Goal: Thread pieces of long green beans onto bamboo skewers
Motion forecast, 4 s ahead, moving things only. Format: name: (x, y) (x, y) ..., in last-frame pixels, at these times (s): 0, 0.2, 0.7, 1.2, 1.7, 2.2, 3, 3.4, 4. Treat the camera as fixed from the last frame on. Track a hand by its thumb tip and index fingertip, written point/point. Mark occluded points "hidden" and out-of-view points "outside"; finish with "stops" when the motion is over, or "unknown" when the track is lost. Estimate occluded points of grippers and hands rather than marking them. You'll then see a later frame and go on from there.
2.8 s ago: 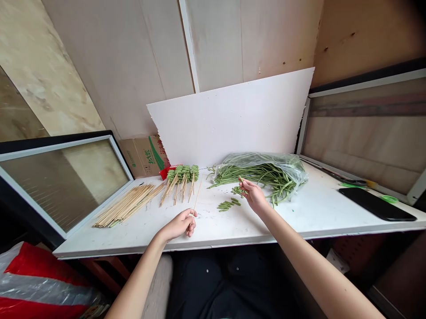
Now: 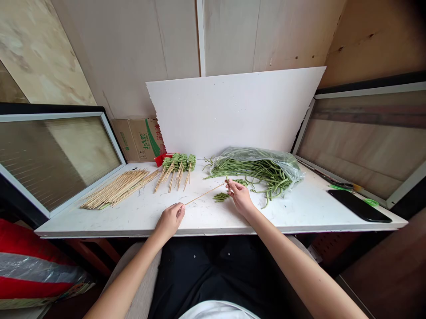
left hand: (184, 208)/(184, 214) (184, 208)/(184, 214) (185, 208)/(184, 214) (184, 207)/(185, 212) (184, 207)/(186, 213) (185, 207)/(185, 215) (181, 205)/(184, 206) (180, 206)/(183, 205) (174, 213)/(182, 210)

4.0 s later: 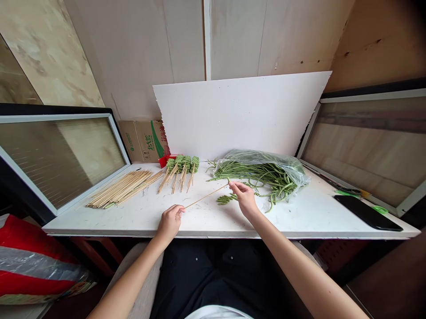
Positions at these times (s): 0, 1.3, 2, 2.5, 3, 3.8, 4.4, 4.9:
green bean piece: (229, 183) (227, 183) (216, 193) (213, 192) stops
green bean piece: hidden hidden hidden hidden (234, 194) (234, 183) stops
left hand: (177, 214)/(185, 212) (181, 214)/(185, 216) (181, 214)/(185, 217) (185, 209)/(190, 210) stops
right hand: (230, 183)/(229, 185) (228, 183)/(227, 187) (217, 193)/(217, 196) (221, 191)/(217, 192) (233, 195)/(236, 198) (236, 184)/(231, 185) (236, 184)/(233, 189) (236, 184)/(233, 191)

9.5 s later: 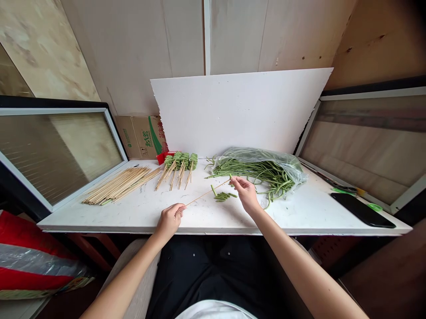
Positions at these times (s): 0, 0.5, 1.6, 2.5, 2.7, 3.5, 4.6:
green bean piece: (231, 178) (231, 177) (220, 183) (215, 188) stops
green bean piece: hidden hidden hidden hidden hidden (235, 188) (225, 190)
right hand: (232, 178)/(230, 182) (232, 177)/(230, 180) (222, 184)/(221, 187) (216, 191)/(216, 194) (218, 188)/(216, 192) (232, 189)/(231, 191) (216, 191)/(218, 194)

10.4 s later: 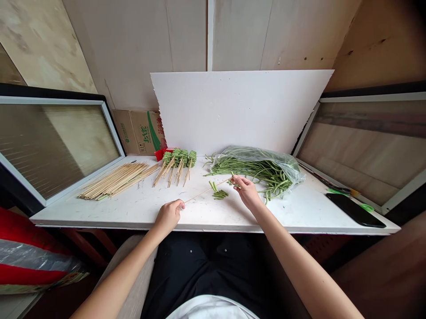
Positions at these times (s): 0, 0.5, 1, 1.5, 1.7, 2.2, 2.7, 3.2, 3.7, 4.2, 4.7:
green bean piece: (232, 177) (231, 178) (229, 179) (224, 181) (223, 182) (217, 186) (214, 181) (215, 182) (217, 185) stops
green bean piece: hidden hidden hidden hidden hidden hidden (224, 191) (228, 191) (237, 179) stops
right hand: (235, 176)/(232, 178) (232, 178)/(230, 179) (231, 178)/(229, 182) (225, 181)/(224, 186) (224, 183)/(223, 188) (218, 186)/(217, 193) (223, 190)/(226, 191) (226, 192)/(226, 190) (240, 178)/(235, 179) stops

